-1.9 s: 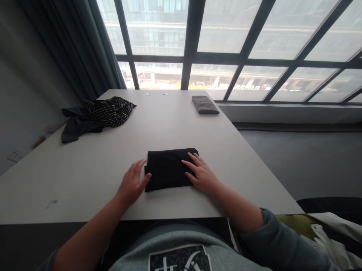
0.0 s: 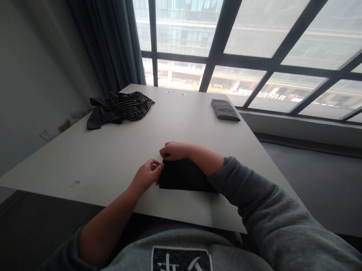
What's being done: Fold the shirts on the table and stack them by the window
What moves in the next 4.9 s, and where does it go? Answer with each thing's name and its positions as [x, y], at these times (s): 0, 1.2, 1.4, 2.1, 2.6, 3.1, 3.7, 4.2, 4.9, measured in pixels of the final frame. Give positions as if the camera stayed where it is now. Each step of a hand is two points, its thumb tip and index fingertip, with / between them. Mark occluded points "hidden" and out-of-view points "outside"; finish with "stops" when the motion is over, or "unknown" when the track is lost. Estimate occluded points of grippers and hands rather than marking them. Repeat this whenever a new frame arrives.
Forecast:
folded plain black shirt: [186, 172] [190, 170] [190, 170] [192, 176] [189, 176] [188, 174] [188, 170] stops
left hand: [165, 164]/[159, 166] [166, 175]/[167, 173] [180, 174]/[182, 161] [214, 165]/[225, 176] [212, 166]/[217, 171] [214, 161]/[219, 159] [185, 168]/[188, 157] [172, 173]/[172, 158] [163, 169]/[166, 159]
right hand: [167, 159]/[165, 159] [201, 154]/[196, 145] [204, 186]/[204, 169] [219, 185]/[219, 179] [222, 186]/[224, 188] [222, 187]/[217, 188] [186, 173]/[187, 158] [203, 169]/[209, 158] [213, 173]/[213, 160]

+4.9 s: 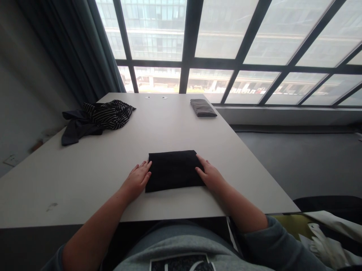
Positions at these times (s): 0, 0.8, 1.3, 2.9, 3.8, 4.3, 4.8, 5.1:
folded plain black shirt: [174, 170] [175, 171] [174, 176] [190, 81] [203, 104] stops
left hand: [149, 173]/[151, 162] [152, 169]/[151, 157] [157, 169]/[158, 158] [154, 149]/[156, 146] [155, 149]/[156, 147] [155, 150]/[158, 148] [156, 152]/[159, 150] [158, 152]/[160, 148]
right hand: [197, 168]/[195, 155] [197, 168]/[196, 154] [193, 178]/[186, 161] [202, 75]/[203, 73] [208, 112]/[211, 108] [196, 111]/[202, 107] [193, 122]/[197, 117] [180, 138]/[183, 131]

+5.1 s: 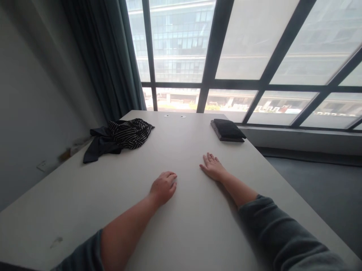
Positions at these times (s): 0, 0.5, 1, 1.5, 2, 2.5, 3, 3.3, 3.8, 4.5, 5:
black shirt with white stripes: [134, 132] [134, 132] [134, 132] [134, 132] [136, 131] [151, 147] [158, 153] [158, 153] [160, 155] stops
left hand: [176, 182]/[178, 176] [183, 174]/[181, 164] [157, 158]/[153, 152] [139, 148]/[140, 146] [134, 139]/[133, 140] [180, 176]/[181, 175] [168, 170]/[167, 167] [169, 171]/[170, 171] [178, 186]/[175, 184] [182, 194]/[185, 195] [179, 186]/[180, 186]
right hand: [200, 165]/[204, 156] [197, 176]/[200, 166] [199, 178]/[201, 167] [198, 177]/[199, 166] [197, 177]/[198, 166] [200, 170]/[196, 165] [198, 175]/[195, 174] [201, 174]/[198, 174] [204, 183]/[200, 181] [193, 191]/[190, 190] [195, 189]/[192, 189]

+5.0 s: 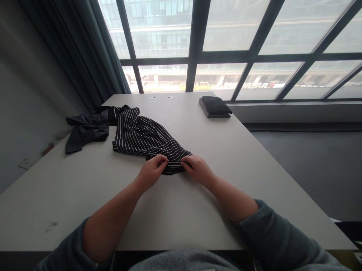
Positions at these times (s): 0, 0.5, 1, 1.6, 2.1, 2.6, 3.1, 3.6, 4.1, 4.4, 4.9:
left hand: [167, 163]/[168, 163] [168, 167]/[168, 159] [160, 158]/[163, 158] [164, 164]/[161, 160] [164, 162]/[162, 162] [161, 156]/[159, 156] [160, 155]/[159, 158] [169, 169]/[171, 165] [169, 170]/[168, 169] [170, 170]/[170, 171] [168, 167]/[168, 168]
right hand: [182, 163]/[180, 164] [187, 156]/[188, 160] [185, 161]/[184, 158] [189, 159]/[186, 155] [195, 151]/[195, 150] [194, 150]/[195, 148] [185, 161]/[185, 152] [183, 172]/[180, 162] [187, 164]/[184, 158] [187, 162]/[185, 160] [187, 161]/[185, 162]

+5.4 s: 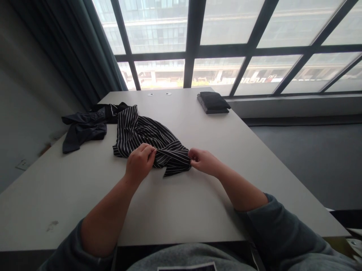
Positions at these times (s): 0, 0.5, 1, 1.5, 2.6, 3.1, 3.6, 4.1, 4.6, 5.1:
left hand: [155, 150]/[156, 152] [150, 147]/[151, 149] [147, 146]/[149, 148] [148, 146]/[150, 148] [177, 167]/[176, 163] [177, 168]/[177, 170] [171, 160]/[172, 157] [164, 155]/[165, 153] [157, 152]/[159, 150] [171, 170]/[170, 166]
right hand: [192, 163]/[190, 161] [191, 151]/[194, 150] [192, 160]/[191, 148] [193, 156]/[191, 143] [186, 159]/[186, 145] [188, 153]/[189, 151] [188, 156]/[186, 157] [190, 154]/[189, 150] [188, 160]/[187, 155] [195, 151]/[196, 141]

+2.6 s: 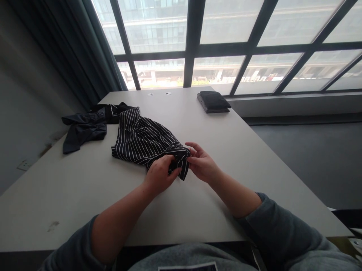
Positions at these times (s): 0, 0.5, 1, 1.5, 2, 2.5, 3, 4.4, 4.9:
black shirt with white stripes: [147, 140] [146, 140] [147, 141] [147, 141] [146, 140] [148, 140] [149, 138] [154, 149] [154, 149]
left hand: [177, 167]/[176, 163] [178, 168]/[177, 170] [171, 161]/[172, 158] [164, 155]/[166, 154] [157, 152]/[159, 150] [171, 170]/[170, 166] [152, 155]/[154, 156] [152, 148]/[152, 147] [150, 147]/[149, 144]
right hand: [187, 159]/[186, 145] [188, 154]/[189, 151] [189, 156]/[187, 157] [190, 154]/[189, 150] [188, 160]/[188, 155] [195, 151]/[197, 141] [202, 150]/[200, 142] [189, 149]/[186, 148] [185, 157]/[183, 149]

